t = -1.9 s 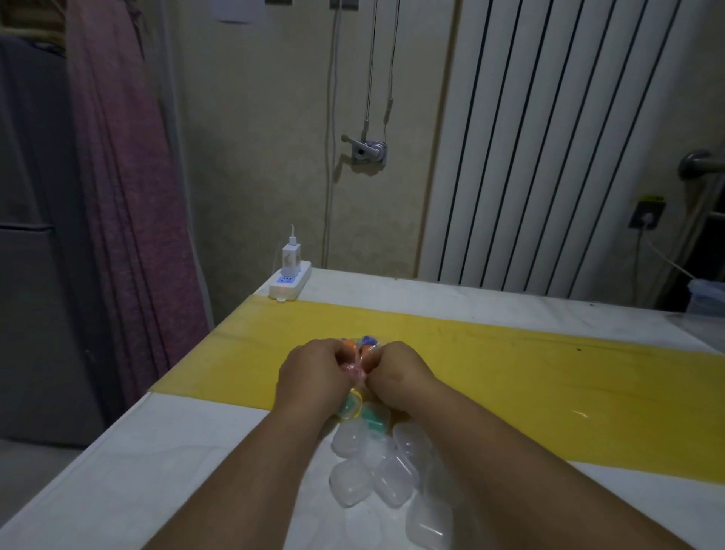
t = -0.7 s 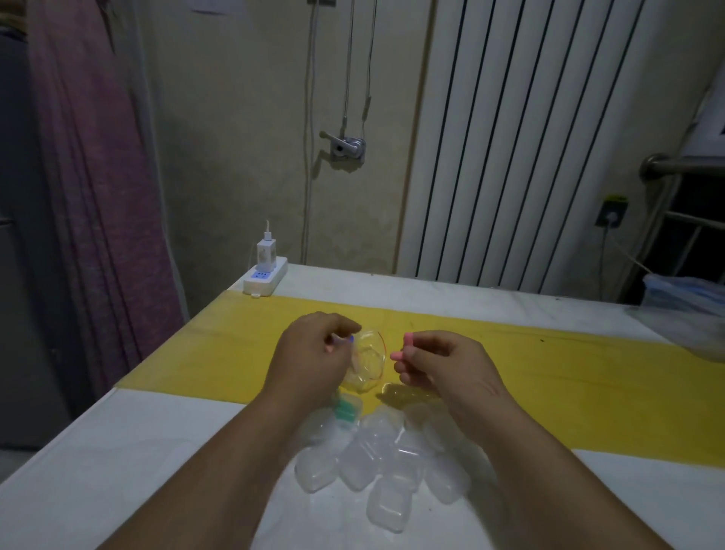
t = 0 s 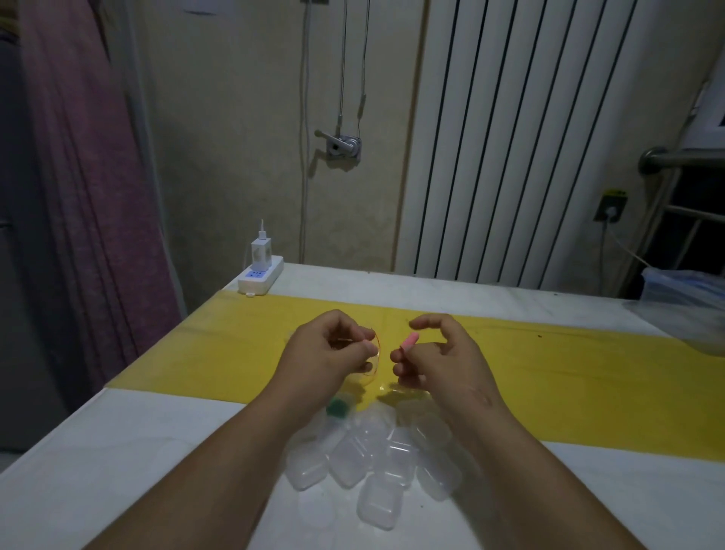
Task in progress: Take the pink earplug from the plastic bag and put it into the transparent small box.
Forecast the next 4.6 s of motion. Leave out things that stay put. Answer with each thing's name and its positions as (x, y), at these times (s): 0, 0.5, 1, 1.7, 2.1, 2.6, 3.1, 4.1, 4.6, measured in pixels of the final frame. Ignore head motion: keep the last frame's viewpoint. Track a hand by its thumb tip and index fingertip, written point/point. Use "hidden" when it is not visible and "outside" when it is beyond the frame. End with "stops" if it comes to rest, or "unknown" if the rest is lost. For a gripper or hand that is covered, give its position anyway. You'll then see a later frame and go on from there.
pair of pink earplugs: (406, 346) (384, 351) (396, 342) (409, 348) (399, 363) (399, 362) (398, 355) hidden hidden
small transparent box: hidden hidden hidden (370, 365) (369, 349) (365, 348) (365, 349) (371, 358) (369, 351)
left hand: (373, 350)/(364, 346) (381, 348)/(377, 340) (372, 348)/(360, 349) (370, 354)/(382, 346) (360, 344)/(379, 329) (375, 370)/(379, 331) (369, 368)/(380, 331) (386, 370)/(396, 337) (375, 355)/(373, 337)
right hand: (407, 347)/(406, 331) (383, 359)/(389, 358) (391, 340)/(394, 340) (411, 343)/(417, 339) (413, 363)/(391, 351) (398, 363)/(393, 356) (403, 359)/(410, 356) (382, 352)/(377, 371) (383, 353)/(375, 364)

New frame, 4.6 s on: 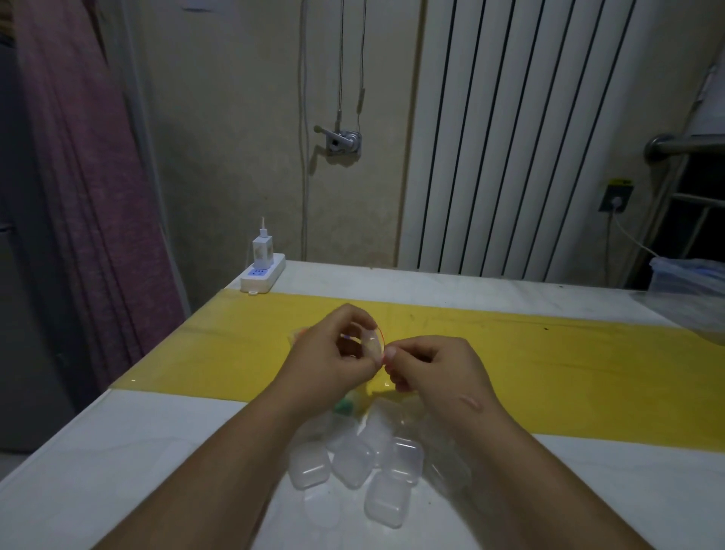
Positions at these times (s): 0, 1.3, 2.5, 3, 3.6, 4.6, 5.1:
pair of pink earplugs: hidden hidden (394, 357) (388, 343) (383, 339) (393, 340) (382, 338)
left hand: (379, 351)/(376, 333) (387, 355)/(375, 337) (374, 364)/(383, 332) (384, 364)/(380, 329) (381, 364)/(376, 331) (350, 311)/(365, 318) (382, 344)/(380, 313)
right hand: (387, 349)/(379, 360) (388, 350)/(383, 361) (395, 354)/(390, 354) (387, 335)/(395, 338) (386, 331)/(386, 331) (392, 332)/(400, 334) (394, 326)/(391, 324)

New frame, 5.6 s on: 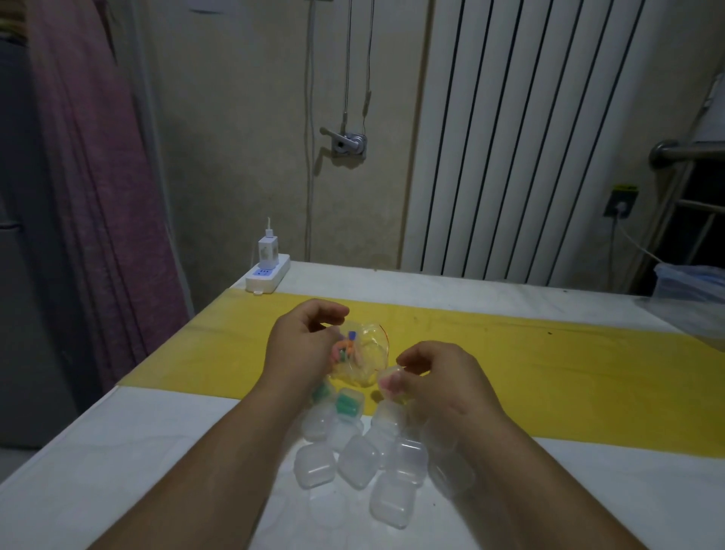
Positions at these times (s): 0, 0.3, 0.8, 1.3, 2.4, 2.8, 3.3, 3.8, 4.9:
clear plastic bag of earplugs: (358, 354) (358, 354) (350, 348) (339, 350) (332, 349) (333, 349) (332, 349) (334, 346) (366, 346)
pair of pink earplugs: (390, 383) (378, 398) stops
small transparent box: (391, 383) (378, 398) stops
left hand: (332, 333)/(347, 313) (316, 323)/(338, 310) (333, 344)/(332, 336) (324, 349)/(325, 350) (323, 347)/(327, 348) (319, 348)/(326, 349) (312, 357)/(321, 356) (322, 350)/(318, 352) (385, 341)/(390, 319)
right hand: (387, 373)/(397, 365) (384, 371)/(384, 378) (388, 348)/(375, 348) (342, 313)/(350, 351) (328, 359)/(337, 364) (325, 357)/(333, 363) (334, 362)/(339, 375) (344, 351)/(347, 361) (410, 337)/(400, 335)

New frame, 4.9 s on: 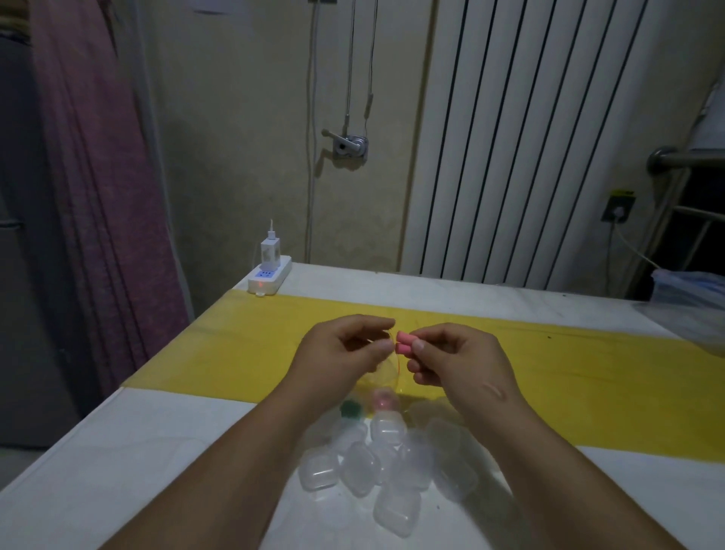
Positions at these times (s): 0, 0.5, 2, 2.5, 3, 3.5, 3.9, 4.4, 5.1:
pair of pink earplugs: (404, 344) (411, 352) (410, 388) (409, 381) (408, 374) (407, 368) (398, 356) (397, 358) (405, 356)
small transparent box: (387, 428) (387, 428) (393, 358) (389, 359) (390, 361) (383, 360) (381, 358) (381, 357) (399, 355)
left hand: (389, 345)/(395, 323) (398, 368)/(393, 364) (395, 367)/(384, 355) (395, 364)/(375, 352) (383, 344)/(400, 330) (383, 369)/(390, 341) (395, 373)/(396, 340) (396, 372)/(395, 339) (381, 352)/(400, 337)
right hand: (414, 341)/(405, 339) (410, 347)/(410, 346) (400, 356)/(398, 376) (400, 361)/(396, 375) (411, 366)/(401, 373) (413, 361)/(403, 359) (400, 351)/(407, 352) (401, 347)/(397, 349) (409, 345)/(417, 345)

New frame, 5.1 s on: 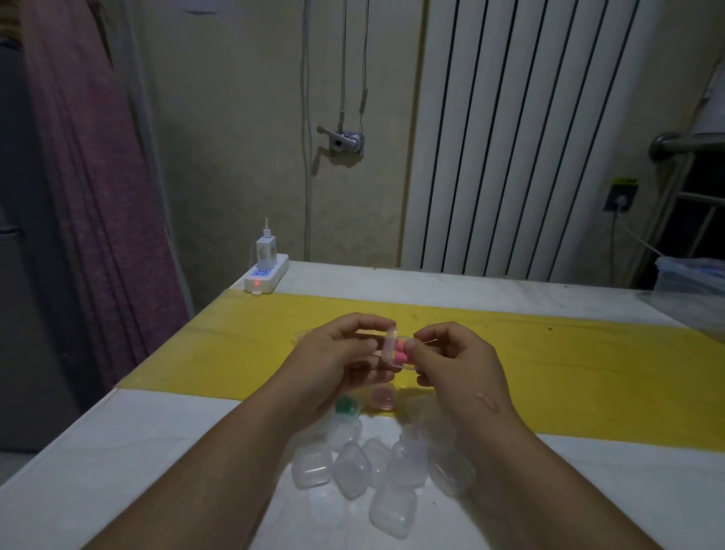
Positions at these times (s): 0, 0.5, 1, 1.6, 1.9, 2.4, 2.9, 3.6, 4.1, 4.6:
clear plastic bag of earplugs: (362, 342) (362, 342) (362, 342) (342, 348) (329, 348) (327, 348) (326, 348) (335, 346) (358, 346) (362, 343)
pair of pink earplugs: (400, 350) (398, 362) (382, 426) stops
small transparent box: (393, 349) (398, 361) (381, 425) stops
pair of pink earplugs: hidden hidden hidden hidden hidden hidden hidden (355, 346) (405, 338) (392, 352)
left hand: (375, 346)/(393, 331) (351, 327)/(360, 311) (320, 336)/(339, 318) (306, 350)/(320, 337) (306, 349)/(316, 336) (315, 350)/(317, 342) (309, 350)/(314, 341) (318, 351)/(312, 345) (334, 326)/(340, 312) (384, 347)/(387, 346)
right hand: (403, 339)/(411, 338) (399, 347)/(401, 351) (374, 402)/(376, 401) (391, 345)/(365, 345) (370, 358)/(354, 362) (343, 362)/(341, 367) (329, 364)/(338, 371) (368, 355)/(354, 348) (400, 344)/(405, 339) (393, 367)/(407, 359)

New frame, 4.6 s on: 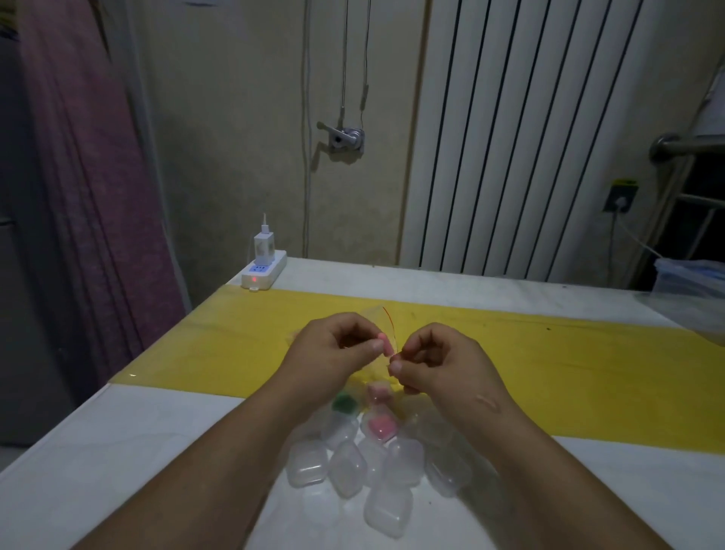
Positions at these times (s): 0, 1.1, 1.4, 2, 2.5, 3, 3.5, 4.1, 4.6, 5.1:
pair of pink earplugs: (390, 350) (392, 363) (393, 361) (397, 369) (395, 366) (397, 366) (399, 365) (389, 346) (391, 348) (394, 349)
small transparent box: (313, 419) (313, 419) (314, 410) (378, 349) (379, 347) (379, 352) (379, 351) (372, 347) stops
left hand: (382, 345)/(385, 344) (360, 379)/(325, 372) (327, 398)/(314, 380) (366, 356)/(381, 334) (376, 355)/(383, 319) (389, 365)/(389, 333) (359, 353)/(387, 330) (389, 370)/(391, 332) (390, 368)/(390, 328) (391, 370)/(389, 318)
right hand: (390, 366)/(404, 358) (392, 358)/(392, 354) (394, 356)/(395, 354) (410, 365)/(390, 360) (396, 344)/(386, 362) (391, 357)/(383, 366) (404, 349)/(394, 362) (395, 342)/(395, 342) (399, 335)/(406, 330) (404, 335)/(403, 333)

